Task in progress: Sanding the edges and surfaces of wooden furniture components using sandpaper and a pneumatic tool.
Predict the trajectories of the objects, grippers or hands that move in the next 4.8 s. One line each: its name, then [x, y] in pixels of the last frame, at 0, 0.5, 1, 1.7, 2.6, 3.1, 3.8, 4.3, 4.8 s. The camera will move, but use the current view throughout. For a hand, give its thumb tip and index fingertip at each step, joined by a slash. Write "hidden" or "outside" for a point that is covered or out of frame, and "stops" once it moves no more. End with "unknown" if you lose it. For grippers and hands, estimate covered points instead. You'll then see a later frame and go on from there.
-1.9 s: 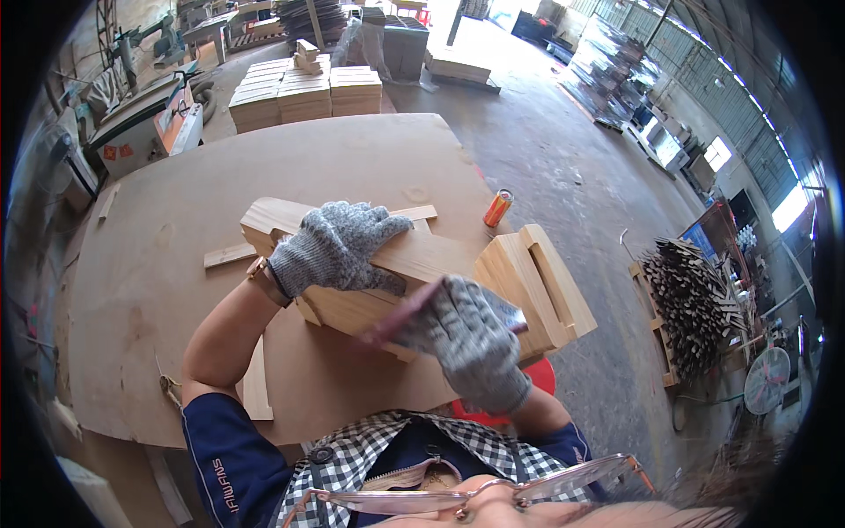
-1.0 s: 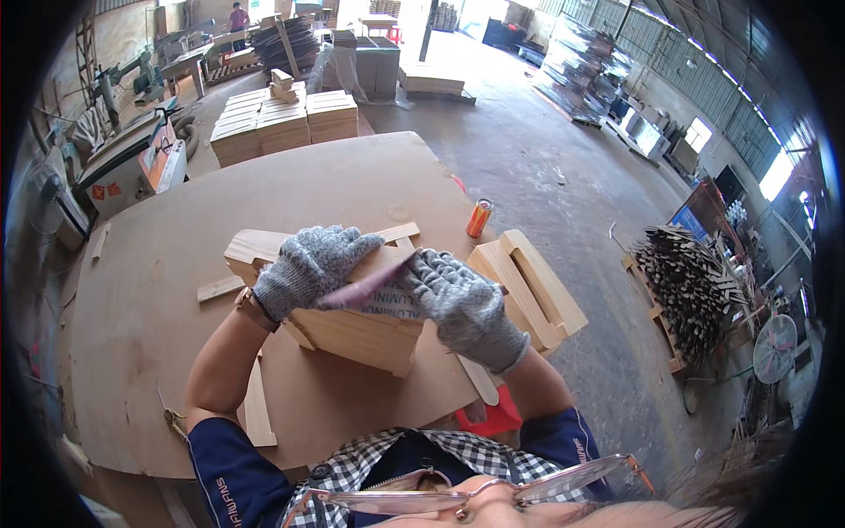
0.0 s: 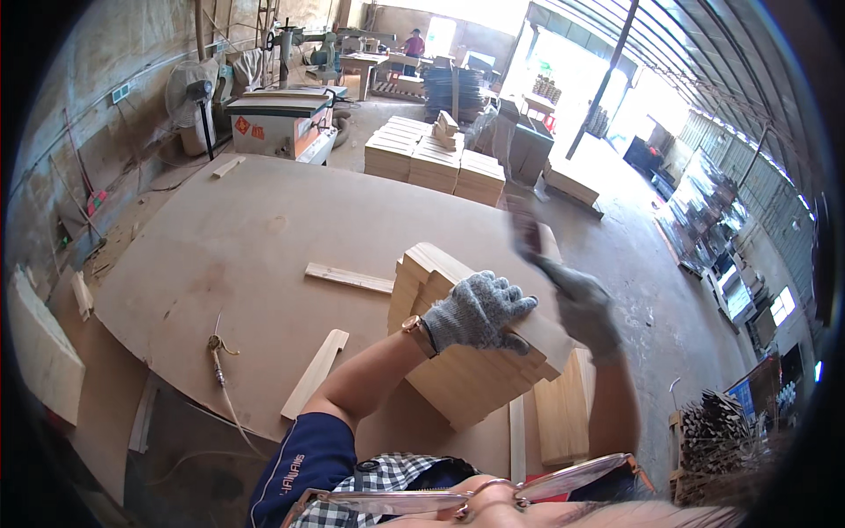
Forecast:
folded maroon sandpaper: [528, 238] [355, 285] [370, 234] [512, 226] [606, 334] [584, 273] [561, 342] [570, 243] [406, 237]
notched wooden slat: [486, 298] [461, 270] [455, 285] [475, 279] [519, 288] [542, 279] [536, 283] [509, 287] [488, 287]
left hand: [520, 348]/[529, 299] [505, 314]/[509, 283] [496, 303]/[504, 280] [502, 332]/[514, 285] [561, 326]/[555, 291] [567, 329]/[568, 284] [557, 330]/[559, 286] [544, 342]/[540, 294] [528, 337]/[550, 299]
right hand: [561, 290]/[537, 265] [375, 298]/[384, 286] [389, 253]/[390, 244] [554, 274]/[537, 243] [594, 362]/[605, 342] [592, 313]/[586, 285] [584, 365]/[588, 329] [589, 284]/[572, 260] [429, 264]/[431, 246]

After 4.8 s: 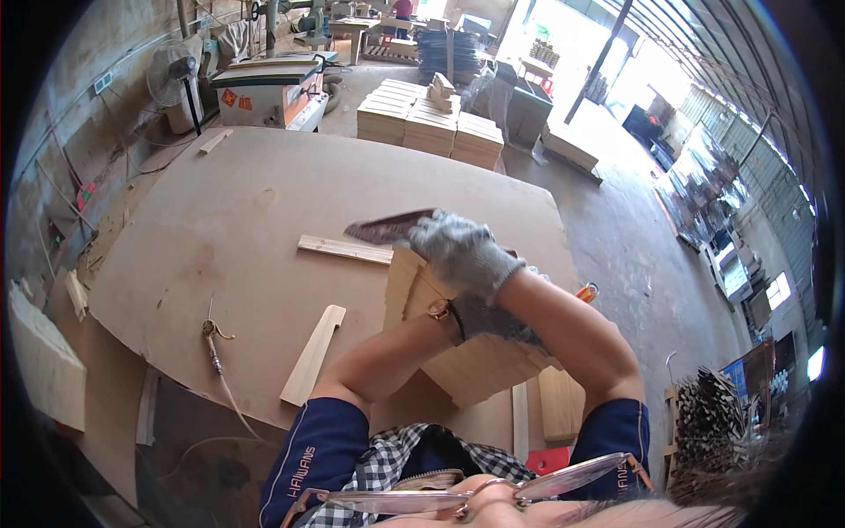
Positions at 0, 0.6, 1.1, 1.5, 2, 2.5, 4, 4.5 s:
folded maroon sandpaper: [393, 230] [423, 288] [457, 216] [417, 242] [597, 290] [560, 300] [556, 303] [569, 302]
notched wooden slat: [486, 284] [483, 272] [501, 279] [514, 284] [491, 263] [317, 336] [323, 349] [411, 325]
left hand: [531, 340]/[554, 297] [546, 331]/[560, 287] [560, 348]/[568, 311] [549, 325]/[562, 294] [530, 291]/[553, 236] [330, 343]/[326, 302] [327, 362]/[311, 328] [508, 298]/[525, 267]
right hand: [420, 259]/[421, 238] [472, 272]/[447, 260] [492, 238]/[484, 231] [503, 287]/[503, 276] [606, 338]/[604, 313] [586, 347]/[576, 317] [576, 345]/[571, 315] [586, 332]/[579, 310]

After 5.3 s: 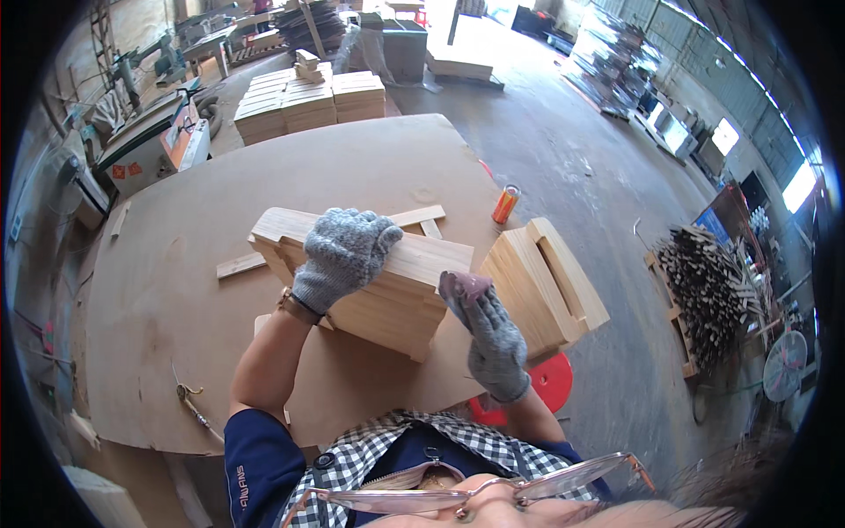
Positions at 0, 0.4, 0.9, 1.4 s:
folded maroon sandpaper: [463, 288] [379, 275] [405, 221] [283, 185]
notched wooden slat: [367, 246] [369, 241] [357, 245] [350, 253]
left hand: [386, 239]/[387, 233] [370, 238]/[378, 225] [398, 291]/[402, 264] [389, 324]/[361, 263]
right hand: [478, 322]/[469, 286] [438, 300]/[408, 279] [463, 274]/[434, 242] [331, 224]/[301, 211]

